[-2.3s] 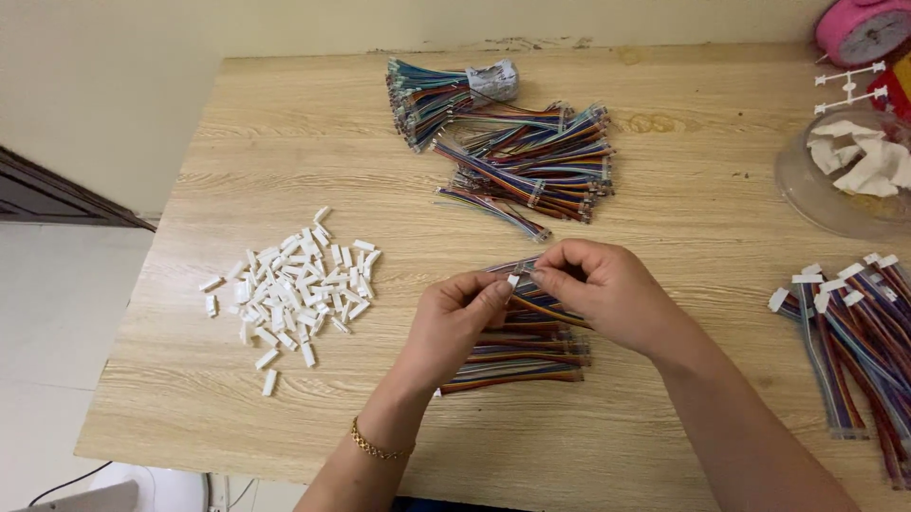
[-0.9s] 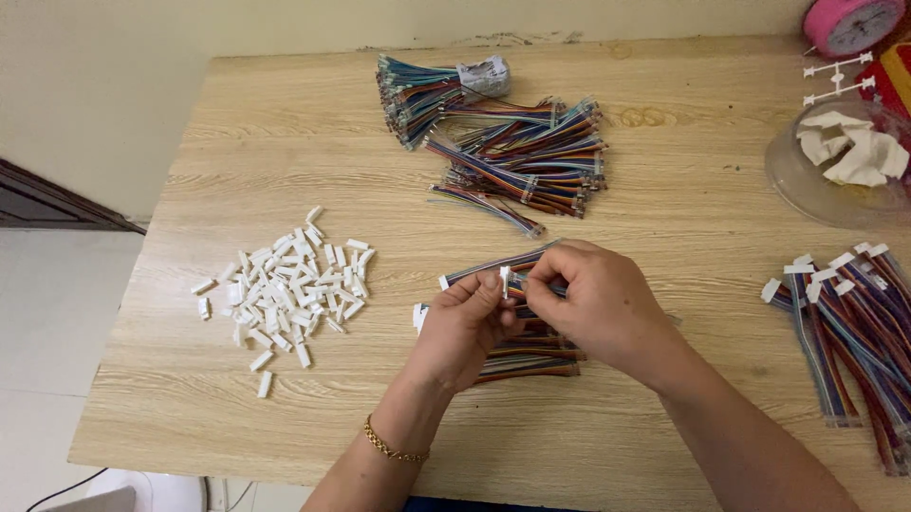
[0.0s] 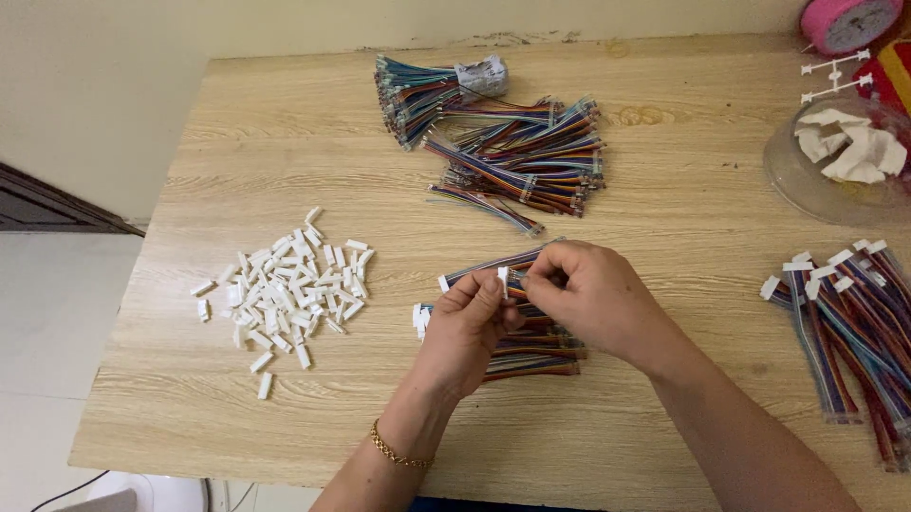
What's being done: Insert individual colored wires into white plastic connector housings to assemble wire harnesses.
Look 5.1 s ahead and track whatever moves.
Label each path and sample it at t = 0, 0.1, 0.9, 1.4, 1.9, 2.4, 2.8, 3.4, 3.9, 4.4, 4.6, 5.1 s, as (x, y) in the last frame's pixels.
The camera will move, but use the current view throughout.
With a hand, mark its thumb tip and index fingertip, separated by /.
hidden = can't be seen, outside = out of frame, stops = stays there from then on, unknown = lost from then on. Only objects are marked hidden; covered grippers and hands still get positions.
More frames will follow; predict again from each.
multicolored ribbon wire strip: (520, 287) (518, 287) (524, 291) (524, 293) (527, 292) (527, 292) (530, 293) (519, 293) (514, 295) (504, 299) (502, 304) (488, 303)
white plastic connector housing: (503, 282) (503, 282) (508, 279) (511, 279) (511, 282) (511, 282) (516, 287) (505, 288) (501, 288) (491, 294) (489, 301) (476, 299)
left hand: (490, 279)/(504, 284) (491, 278)/(504, 282) (506, 284)/(517, 286) (506, 282)/(519, 282) (512, 290)/(521, 288) (512, 290)/(519, 287) (514, 296)/(521, 293) (499, 294)/(508, 290) (496, 293)/(505, 292) (488, 299)/(496, 295) (487, 306)/(496, 300) (471, 305)/(480, 297)
right hand: (529, 285)/(541, 286) (527, 285)/(538, 284) (531, 291)/(542, 287) (532, 297)/(544, 294) (535, 295)/(547, 298) (533, 295)/(548, 294) (534, 298)/(548, 294) (524, 304)/(536, 296) (516, 298)/(523, 296) (503, 302)/(512, 300) (501, 307)/(510, 305) (486, 308)/(494, 307)

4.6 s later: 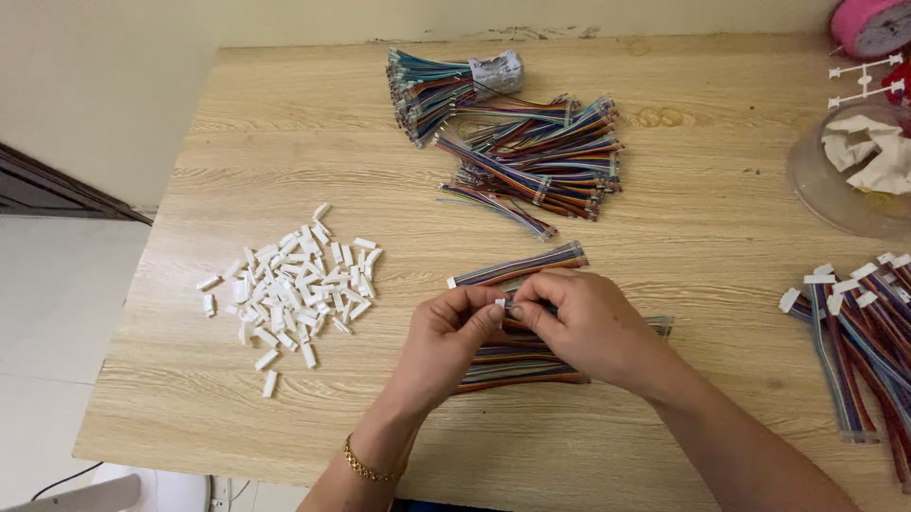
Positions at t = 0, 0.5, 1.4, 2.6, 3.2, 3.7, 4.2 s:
bunch of wire harnesses with white connectors: (515, 356) (515, 356) (515, 356) (488, 333) (755, 316) (790, 335) (790, 335)
multicolored ribbon wire strip: (490, 165) (490, 165) (494, 159) (309, 250) (410, 251) (520, 251) (468, 249)
left hand: (498, 309)/(507, 302) (482, 307)/(491, 298) (448, 301)/(441, 283) (348, 259)/(360, 265) (440, 276)/(447, 277) (555, 278)/(562, 289) (504, 262)/(516, 276)
right hand: (512, 311)/(522, 308) (498, 311)/(505, 310) (533, 189)/(547, 170) (493, 400)/(471, 279) (740, 344)/(781, 298) (583, 313)/(589, 261) (541, 272)/(540, 281)

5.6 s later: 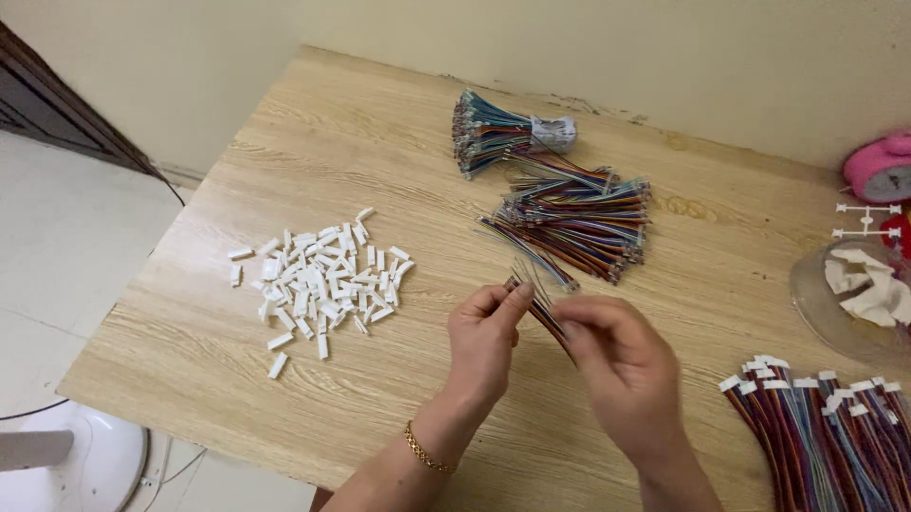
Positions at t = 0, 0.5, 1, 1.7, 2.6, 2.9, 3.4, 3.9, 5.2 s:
multicolored ribbon wire strip: (552, 316) (546, 304) (556, 310) (548, 318) (565, 327) (569, 332) (579, 341) (569, 347) (574, 355)
left hand: (525, 286)/(524, 305) (533, 301)/(536, 319) (542, 306)/(551, 318) (538, 311)/(543, 319) (404, 262)/(406, 263) (433, 253)/(428, 245) (541, 338)/(541, 325) (525, 327)/(539, 320) (530, 339)/(545, 319)
right hand: (576, 326)/(571, 309) (552, 314)/(549, 302) (554, 324)/(545, 329) (556, 331)/(544, 323) (559, 338)/(552, 343) (564, 338)/(557, 345) (576, 349)/(566, 355) (569, 353)/(564, 365) (564, 361)/(572, 372)

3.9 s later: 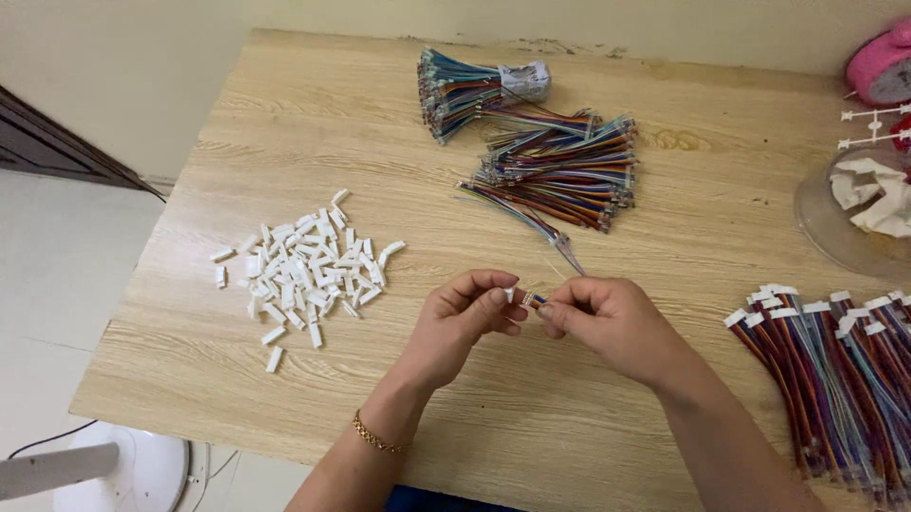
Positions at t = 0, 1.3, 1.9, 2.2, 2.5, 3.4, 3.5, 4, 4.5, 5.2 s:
left hand: (498, 290)/(513, 281) (504, 302)/(518, 279) (505, 299)/(518, 279) (506, 305)/(517, 280) (512, 309)/(522, 281) stops

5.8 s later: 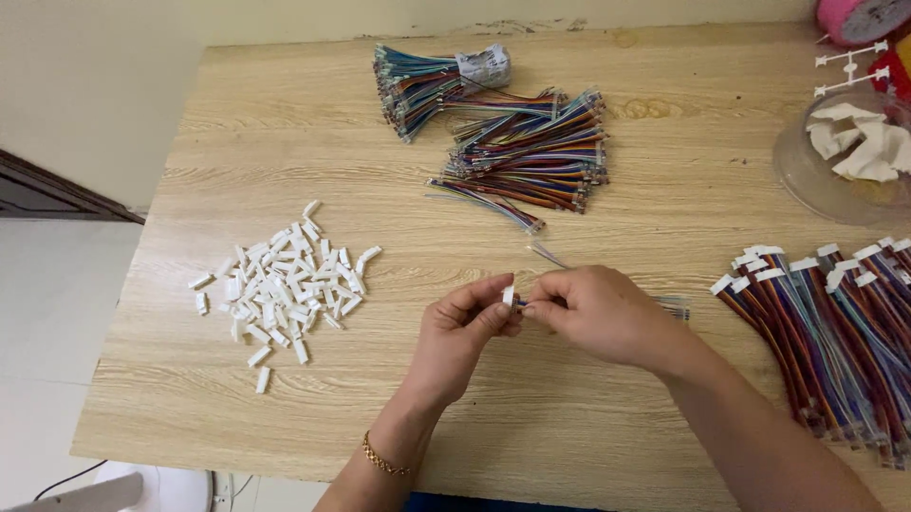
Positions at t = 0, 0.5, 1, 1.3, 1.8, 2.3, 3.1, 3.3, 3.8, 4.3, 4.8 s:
multicolored ribbon wire strip: (541, 304) (539, 304) (533, 299) (531, 302) (530, 301) (527, 296) (518, 306) (518, 303) (526, 289) (524, 292) (540, 284)
white plastic connector housing: (508, 296) (507, 299) (501, 293) (501, 292) (500, 291) (502, 286) (492, 299) (491, 293) (457, 281) (441, 281) hidden
left hand: (503, 305)/(511, 280) (507, 310)/(513, 284) (499, 304)/(506, 277) (495, 300)/(505, 278) (494, 295)/(503, 276) (500, 292)/(506, 276) (485, 300)/(496, 285) (489, 299)/(496, 282) (453, 286)/(462, 269) (439, 287)/(445, 268) (524, 295)/(506, 275)
right hand: (531, 311)/(536, 312) (528, 311)/(538, 316) (523, 305)/(530, 313) (519, 311)/(531, 311) (517, 304)/(526, 311) (517, 300)/(523, 317) (511, 307)/(513, 321) (503, 304)/(510, 315) (552, 270)/(553, 256) (575, 285)/(569, 289) (563, 281)/(562, 286)

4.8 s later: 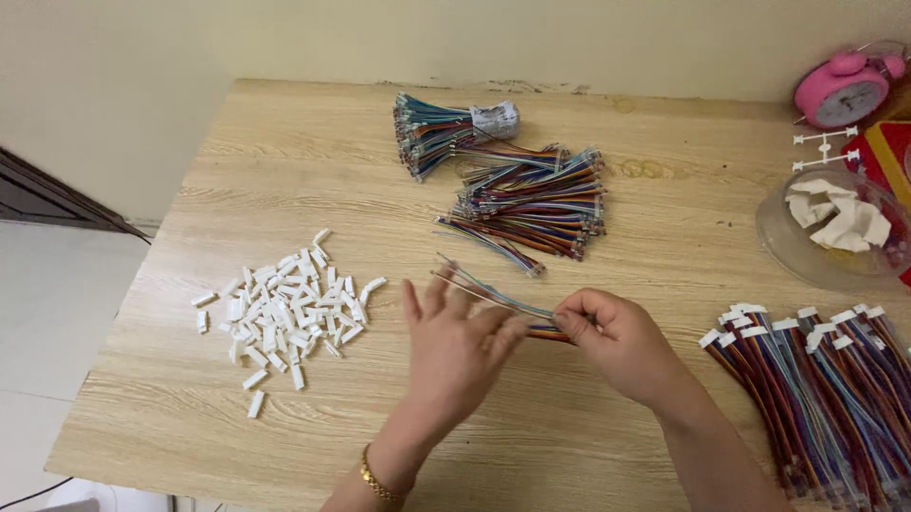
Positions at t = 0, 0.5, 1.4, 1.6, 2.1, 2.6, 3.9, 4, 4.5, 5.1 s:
multicolored ribbon wire strip: (538, 320) (534, 327) (524, 306) (518, 308) (530, 329) (531, 333) (534, 342) (534, 342) (534, 339) (539, 345)
white plastic connector housing: hidden hidden hidden hidden (485, 333) hidden (490, 345) (491, 345) (495, 347) (499, 348)
left hand: (524, 329)/(507, 308) (536, 320)/(536, 322) (489, 285)/(495, 287) (497, 290)/(503, 292) (472, 282)/(501, 295) (508, 299)/(513, 299) (491, 296)/(513, 298) (495, 296)/(515, 297) (504, 303)/(513, 307) (502, 305)/(517, 307)
right hand: (560, 318)/(558, 324) (560, 328)/(561, 337) (543, 298)/(544, 283) (512, 297)/(507, 296) (526, 304)/(527, 314) (533, 311)/(539, 310) (538, 314)/(539, 322) (539, 316)/(538, 323) (534, 318)/(528, 321) (536, 310)/(533, 314)

